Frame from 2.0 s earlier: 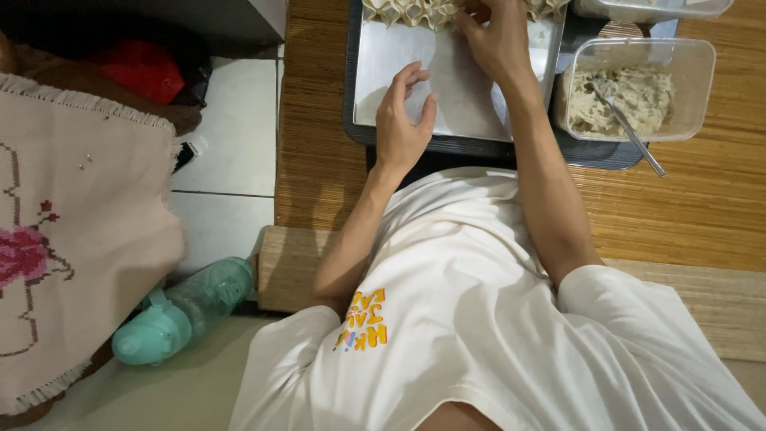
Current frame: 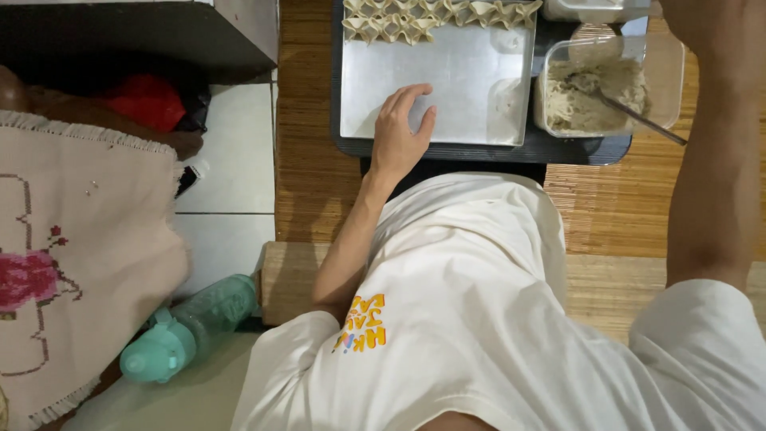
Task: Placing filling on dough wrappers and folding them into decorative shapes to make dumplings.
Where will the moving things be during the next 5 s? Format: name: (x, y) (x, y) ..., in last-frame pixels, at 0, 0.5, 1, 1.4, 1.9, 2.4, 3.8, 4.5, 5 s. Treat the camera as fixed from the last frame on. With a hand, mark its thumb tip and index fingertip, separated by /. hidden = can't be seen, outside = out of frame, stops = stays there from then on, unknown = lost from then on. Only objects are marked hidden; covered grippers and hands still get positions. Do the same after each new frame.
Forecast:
metal fork: (627, 111) (627, 111) (627, 111) (627, 111) (617, 109) (618, 81) (645, 92) (558, 85) (547, 93)
square dough wrapper: hidden hidden hidden (430, 101) (432, 111) (449, 115) (456, 120) (468, 84) (473, 90)
left hand: (432, 108)/(432, 89) (432, 109)/(433, 90) (450, 102)/(464, 84) (431, 98)/(445, 78) (432, 110)/(435, 83) (450, 120)/(457, 92) (451, 125)/(458, 100) (448, 74)/(474, 44) (456, 83)/(473, 35)

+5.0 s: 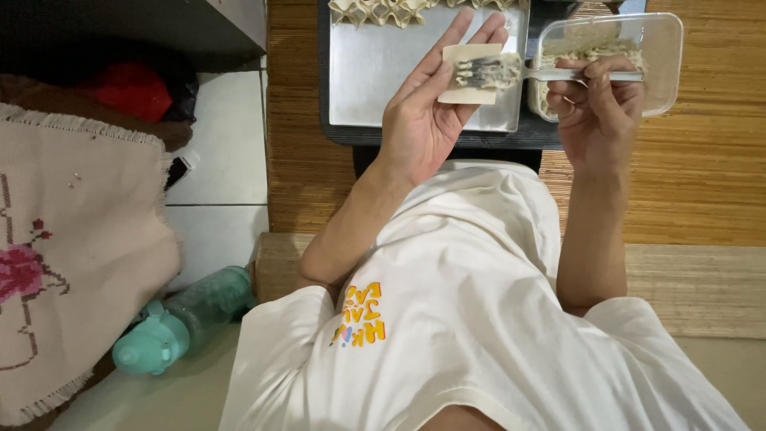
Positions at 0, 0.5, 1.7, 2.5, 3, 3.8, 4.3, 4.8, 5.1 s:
metal fork: (548, 74) (557, 71) (648, 72) (641, 65) (591, 53) (537, 69) (542, 68) (671, 68) (618, 77)
square dough wrapper: (470, 73) (468, 71) (434, 76) (432, 76) (460, 62) (455, 53) (456, 52) (434, 54) (443, 68)
left hand: (453, 65)/(471, 14) (453, 65)/(468, 14) (419, 66)/(426, 27) (418, 66)/(424, 28) (431, 51)/(451, 9) (432, 54)/(441, 26) (444, 59)/(448, 20) (412, 53)/(420, 25) (414, 54)/(442, 36)
right hand: (597, 75)/(589, 75) (615, 73)/(607, 70) (675, 48)/(651, 57) (679, 46)/(663, 48) (660, 60)/(640, 57) (583, 81)/(578, 77) (585, 78)/(585, 69) (703, 71)/(715, 69) (632, 79)/(622, 77)

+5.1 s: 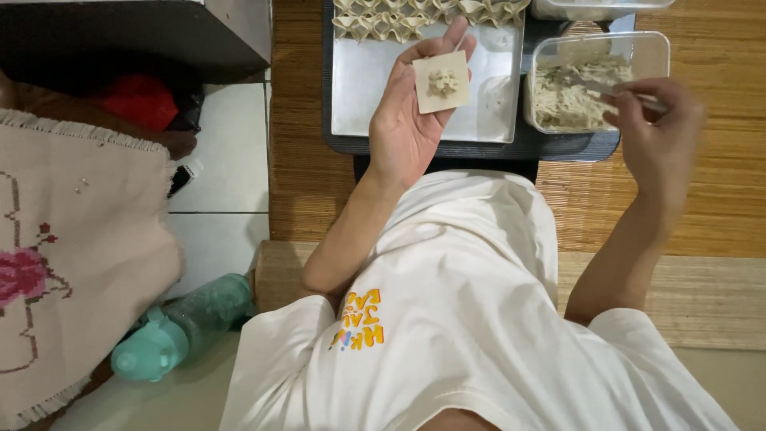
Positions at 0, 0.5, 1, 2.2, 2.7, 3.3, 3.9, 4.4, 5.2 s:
metal fork: (608, 91) (581, 110) (611, 149) stops
square dough wrapper: (442, 81) (440, 102) (460, 82) (488, 96) (489, 102) (496, 113) (496, 117) (492, 109) (485, 96)
left hand: (413, 68)/(440, 51) (421, 86)/(441, 74) (434, 62)/(467, 48) (498, 120)/(472, 46) (493, 124)/(465, 46) (495, 128)/(464, 50) (494, 127)/(497, 106) (492, 118)/(494, 96) (486, 104)/(479, 70)
right hand: (623, 94)/(613, 92) (598, 121)/(605, 122) (476, 105)/(490, 91) (514, 104)/(527, 108) (494, 119)/(514, 112) (496, 138)/(523, 108) (497, 129)/(517, 117) (500, 114)/(514, 112) (498, 97)/(516, 89)

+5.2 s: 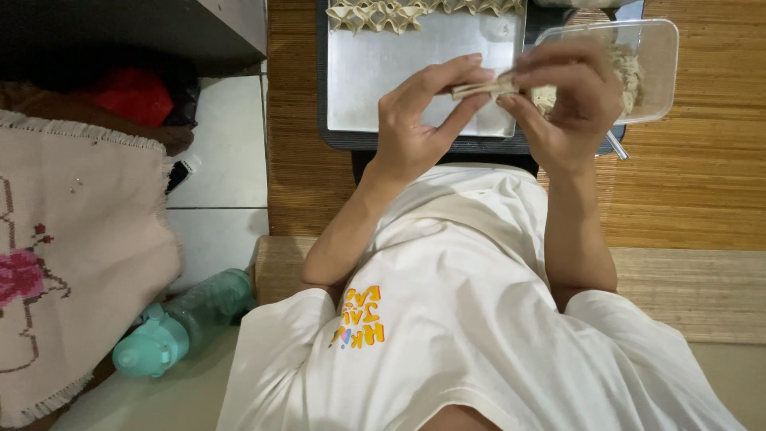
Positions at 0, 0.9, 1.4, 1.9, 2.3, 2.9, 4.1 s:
square dough wrapper: (486, 87) (494, 72) (492, 68) (484, 85) (481, 86) (480, 77) (469, 73)
left hand: (487, 96)/(480, 61) (482, 92)/(476, 53) (460, 80)/(456, 48) (489, 120)/(460, 34) (483, 115)/(456, 42) (481, 98)/(465, 54) (472, 85)/(440, 22)
right hand: (499, 89)/(519, 80) (492, 68)/(512, 66) (514, 61)/(521, 61) (505, 70)/(511, 75) (507, 76)/(510, 68) (494, 80)/(511, 79) (486, 74)/(501, 71)

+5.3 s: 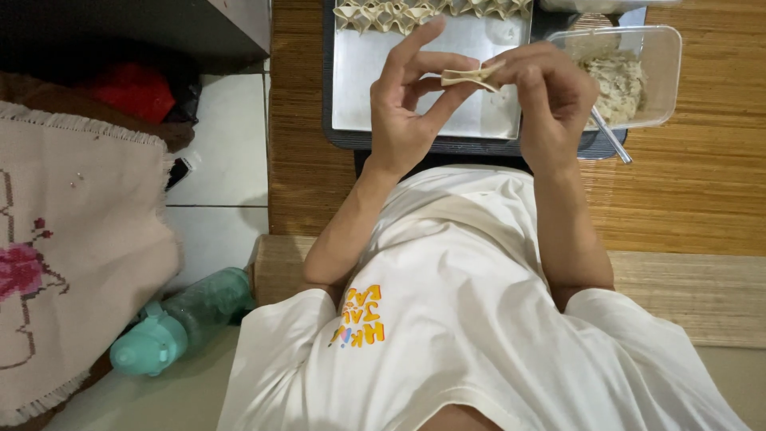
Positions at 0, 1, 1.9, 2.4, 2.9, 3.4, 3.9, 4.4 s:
square dough wrapper: (473, 78) (486, 81) (499, 83) (474, 76) (475, 75) (478, 84) (481, 83) (484, 79)
left hand: (475, 89)/(440, 24) (482, 91)/(454, 38) (467, 109)/(473, 39) (471, 87)/(470, 68) (470, 89)/(464, 78) (445, 75)/(465, 52) (463, 86)/(479, 79) (467, 86)/(474, 71)
right hand: (526, 65)/(495, 79) (506, 90)/(537, 83) (503, 78)/(529, 57) (486, 109)/(514, 95) (489, 78)/(496, 80) (488, 95)/(501, 78) (523, 73)/(527, 55) (494, 102)/(523, 64)

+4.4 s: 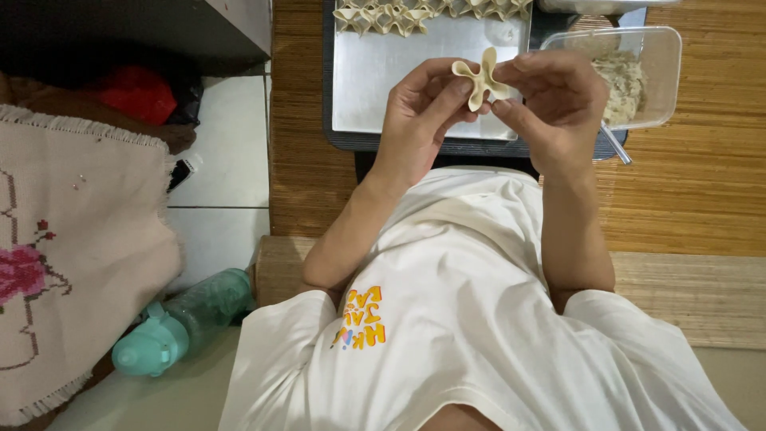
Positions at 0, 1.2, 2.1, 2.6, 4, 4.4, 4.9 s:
square dough wrapper: (483, 80) (484, 85) (491, 99) (482, 89) (492, 89) (492, 98) (488, 94)
left hand: (467, 87)/(474, 72) (473, 95)/(471, 80) (482, 104)/(482, 90) (470, 97)/(470, 83) (477, 103)/(477, 85) (483, 100)/(483, 79) (479, 98)/(481, 86)
right hand: (493, 103)/(522, 65) (494, 97)/(531, 51) (491, 97)/(499, 90) (468, 123)/(496, 99) (481, 109)/(507, 86) (495, 99)/(505, 88) (490, 96)/(497, 86)

